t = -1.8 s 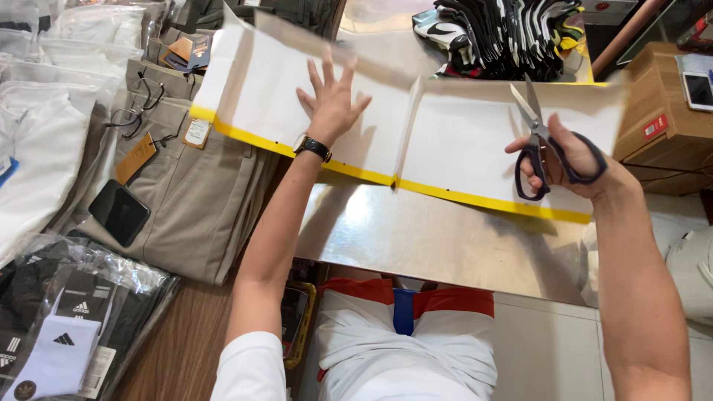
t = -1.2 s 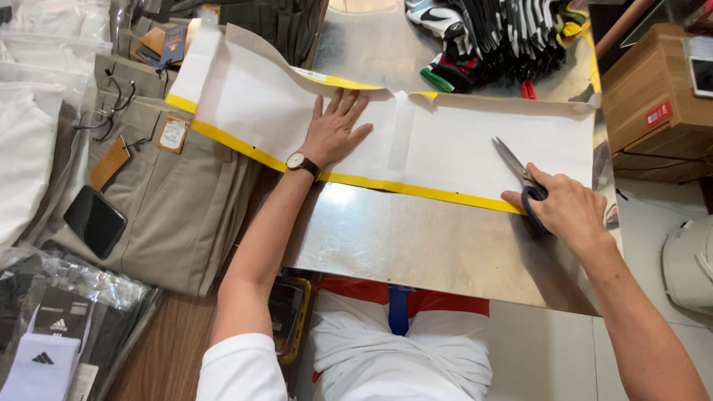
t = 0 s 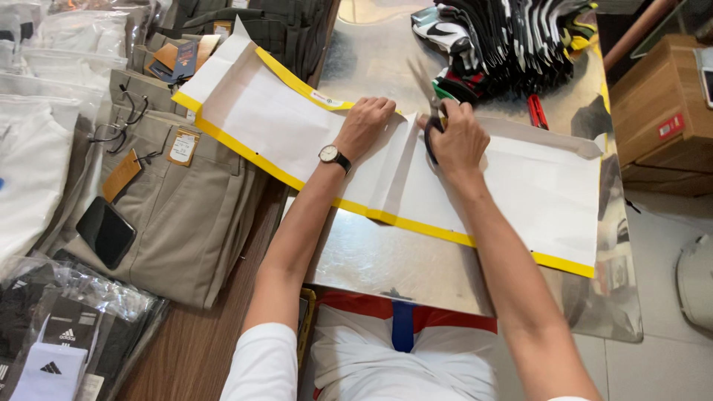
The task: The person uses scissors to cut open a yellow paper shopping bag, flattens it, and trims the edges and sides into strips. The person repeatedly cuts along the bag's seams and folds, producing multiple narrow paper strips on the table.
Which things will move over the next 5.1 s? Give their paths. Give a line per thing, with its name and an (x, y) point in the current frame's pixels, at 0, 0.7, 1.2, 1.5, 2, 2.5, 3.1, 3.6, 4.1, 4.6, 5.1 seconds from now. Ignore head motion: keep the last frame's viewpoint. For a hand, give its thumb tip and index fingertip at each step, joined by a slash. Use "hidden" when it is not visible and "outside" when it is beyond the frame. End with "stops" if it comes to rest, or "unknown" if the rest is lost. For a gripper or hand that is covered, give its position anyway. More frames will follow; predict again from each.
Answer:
scissors with dark blue handles: (435, 109) (437, 114) (434, 116) (452, 110) (473, 105) (462, 118) (519, 147) (571, 147) (566, 157) (566, 154) (679, 134)
yellow and white paper bag (main panel): (490, 189) (501, 194) (495, 191) (488, 192) (487, 194) (483, 194) (429, 197) (430, 211) (419, 224) (415, 223) (413, 222)
white bag panel with yellow edge: (284, 123) (249, 151) (78, 135) (153, 155) stops
small yellow paper scrap: hidden hidden hidden hidden hidden hidden hidden hidden hidden (531, 171) (606, 157)
left hand: (386, 115)/(388, 111) (288, 79)/(296, 85) (187, 4)/outside (428, 142)/(432, 117) (424, 126)/(426, 122) (421, 122)/(420, 119) (375, 147)/(382, 114) (393, 166)/(397, 135) (392, 174)/(404, 149) stops
right hand: (425, 122)/(444, 106) (423, 132)/(443, 109) (430, 125)/(443, 104) (446, 117)/(452, 97) (456, 116)/(470, 102) (449, 115)/(465, 101) (512, 158)/(526, 140) (546, 153)/(563, 145) (541, 162)/(551, 155) (541, 159)/(550, 150) (627, 152)/(653, 128)

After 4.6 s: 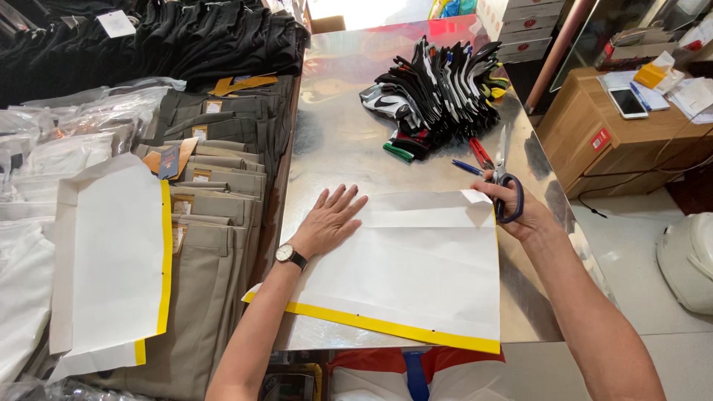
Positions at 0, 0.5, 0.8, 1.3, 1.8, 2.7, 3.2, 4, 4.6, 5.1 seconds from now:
scissors with dark blue handles: (500, 176) (575, 144) (503, 142) (492, 222) (552, 226) (522, 227) (523, 234) (522, 239) (516, 235) (514, 234)
yellow and white paper bag (main panel): (390, 267) (388, 267) (395, 276) (393, 269) (393, 260) (408, 248) (409, 250) (408, 261) stops
small yellow paper scrap: (477, 197) (529, 173) (465, 147) (386, 152) stops
left hand: (359, 223)/(366, 198) (359, 223)/(365, 197) (365, 227)/(372, 200) (361, 228)/(365, 203) (491, 214)/(484, 200) (502, 177)/(493, 158) (499, 175)/(488, 156) (508, 184)/(495, 163) (497, 180)/(492, 168) (495, 180)/(490, 169)
right hand: (482, 185)/(487, 176) (542, 166)/(555, 143) (476, 154)/(489, 128) (485, 236)/(493, 214) (530, 226)/(536, 209) (514, 226)/(503, 231) (510, 247)/(501, 237) (513, 241)/(501, 232) (507, 243)/(502, 250) (504, 242)/(501, 255)

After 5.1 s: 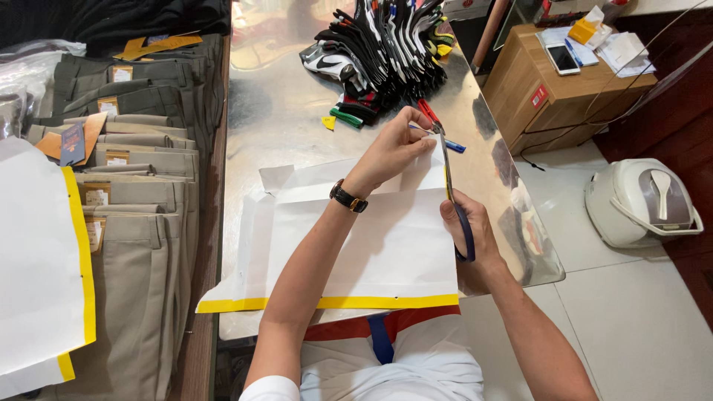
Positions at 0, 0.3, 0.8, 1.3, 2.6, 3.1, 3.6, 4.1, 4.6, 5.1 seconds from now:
scissors with dark blue handles: (451, 195) (479, 182) (460, 184) (443, 161) (444, 160) (444, 160) (444, 160) (444, 160) (444, 160) (449, 165)
yellow and white paper bag (main panel): (348, 232) (351, 239) (337, 227) (302, 244) (282, 262) (290, 257) (301, 340) (304, 232) (307, 219) (305, 228)
small white paper scrap: hidden (489, 116) (395, 116) (320, 116) stops
left hand: (432, 141)/(427, 130) (439, 144)/(436, 138) (373, 196)/(340, 158) (351, 219)/(335, 176) (361, 258)/(353, 200) (362, 249)/(363, 213) (294, 316)/(255, 292) (275, 212)/(241, 182) (332, 196)/(314, 158) (380, 220)/(375, 170)
right hand: (442, 204)/(442, 216) (457, 185)/(455, 177) (440, 189)/(446, 181) (450, 181)/(451, 153) (332, 202)/(331, 190) (336, 187)/(325, 165) (347, 273)/(334, 245) (369, 200)/(363, 165) (374, 190)/(376, 150) (461, 185)/(456, 167)

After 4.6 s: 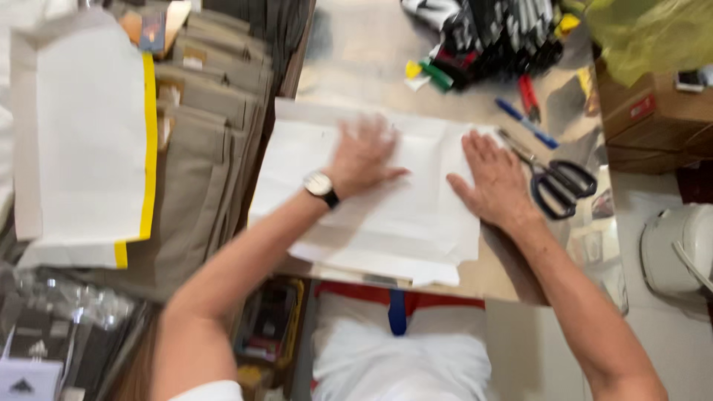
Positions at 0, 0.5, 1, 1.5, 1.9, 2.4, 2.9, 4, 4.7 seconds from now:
scissors with dark blue handles: (543, 170) (543, 184) (555, 225) (501, 391) (479, 345) (478, 343) (482, 341) (493, 291) (494, 263)
yellow and white paper bag (main panel): (373, 192) (370, 200) (367, 215) (366, 238) (368, 244) (369, 244) (378, 256) (384, 256) (384, 253)
left hand: (406, 177)/(398, 132) (450, 216)/(459, 164) (435, 331)/(455, 256) (445, 320)/(456, 293) (447, 326)/(460, 304) (447, 333)/(462, 311) (449, 350)/(470, 326) (460, 358)/(476, 339) (460, 356)/(479, 338)
right hand: (452, 184)/(468, 143) (551, 209)/(552, 188) (573, 265)/(581, 240) outside/(478, 390) (482, 355)/(465, 359) (472, 348)/(467, 362) (482, 344)/(463, 346) (497, 285)/(474, 305) (487, 260)/(487, 288)

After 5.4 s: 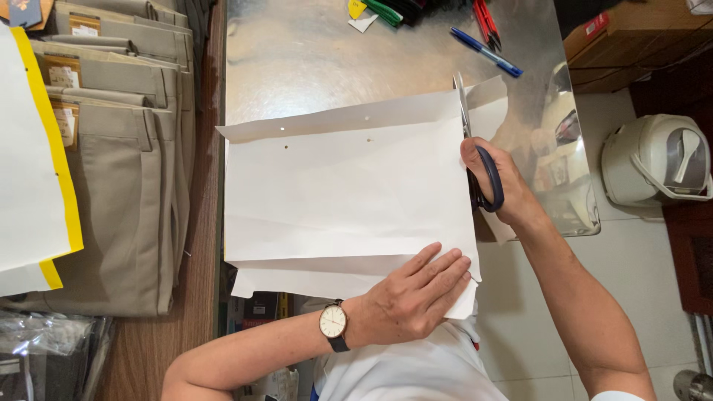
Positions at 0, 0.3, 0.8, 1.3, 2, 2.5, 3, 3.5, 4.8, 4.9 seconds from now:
scissors with dark blue handles: (470, 143) (501, 111) (578, 10) (399, 78) (426, 84) (420, 89) (341, 87) (504, 131) (482, 321) (476, 320)
yellow and white paper bag (main panel): (349, 200) (327, 187) (319, 184) (341, 158) (345, 120) (382, 129) (384, 118) (359, 144) (367, 176) (372, 179)
white paper strip: (490, 139) (490, 139) (505, 16) outside outside outside outside outside hidden hidden
left hand: (449, 297)/(464, 273) (431, 267)/(443, 240) (415, 265)/(426, 239) (384, 298)/(405, 255) (235, 90)/(195, 72) (236, 64)/(242, 60) (212, 66)/(226, 77) (370, 232)/(358, 175) (430, 262)/(433, 263) (426, 254)/(433, 256)
right hand: (466, 138)/(468, 174) (473, 136)/(489, 124) (558, 14)/outside (398, 98)/(412, 69) (416, 106)/(432, 81) (399, 115)/(414, 76) (331, 113)/(343, 80) (476, 155)/(484, 124) (480, 336)/(460, 312) (470, 334)/(456, 310)

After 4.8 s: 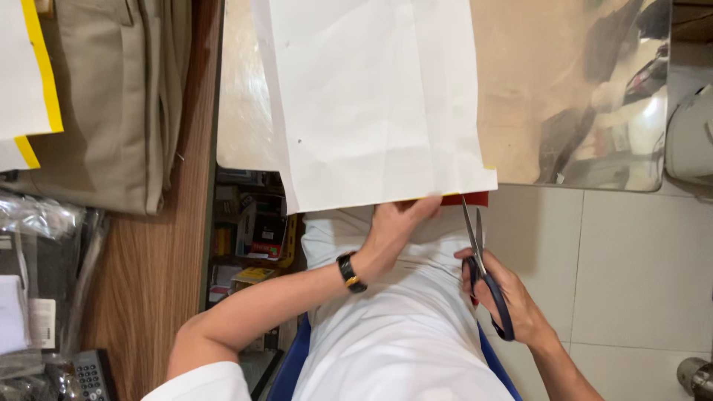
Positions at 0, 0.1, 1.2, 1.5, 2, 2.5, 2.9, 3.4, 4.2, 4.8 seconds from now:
scissors with dark blue handles: (481, 267) (475, 265) (450, 260) (452, 254) (458, 247) (469, 238) (472, 231) (474, 217) (488, 193) (500, 136)
yellow and white paper bag (main panel): (373, 89) (379, 96) (367, 124) (369, 116) (382, 126) (390, 136) (391, 137) (381, 147) (400, 161) (404, 161)
left hand: (432, 194)/(436, 199) (430, 187)/(438, 194) (432, 211)/(431, 204) (435, 211)/(436, 204) (438, 225)/(437, 224) (440, 235)/(441, 234) (443, 236)/(443, 240) (447, 248)/(451, 241) (458, 269)/(458, 267) (463, 269)/(463, 268)
right hand: (475, 279)/(459, 258) (465, 277)/(455, 255) (437, 270)/(432, 253) (438, 266)/(434, 254) (442, 254)/(436, 249) (463, 240)/(447, 247) (462, 233)/(458, 256) (468, 220)/(461, 235) (480, 192)/(463, 205) (491, 130)/(493, 174)

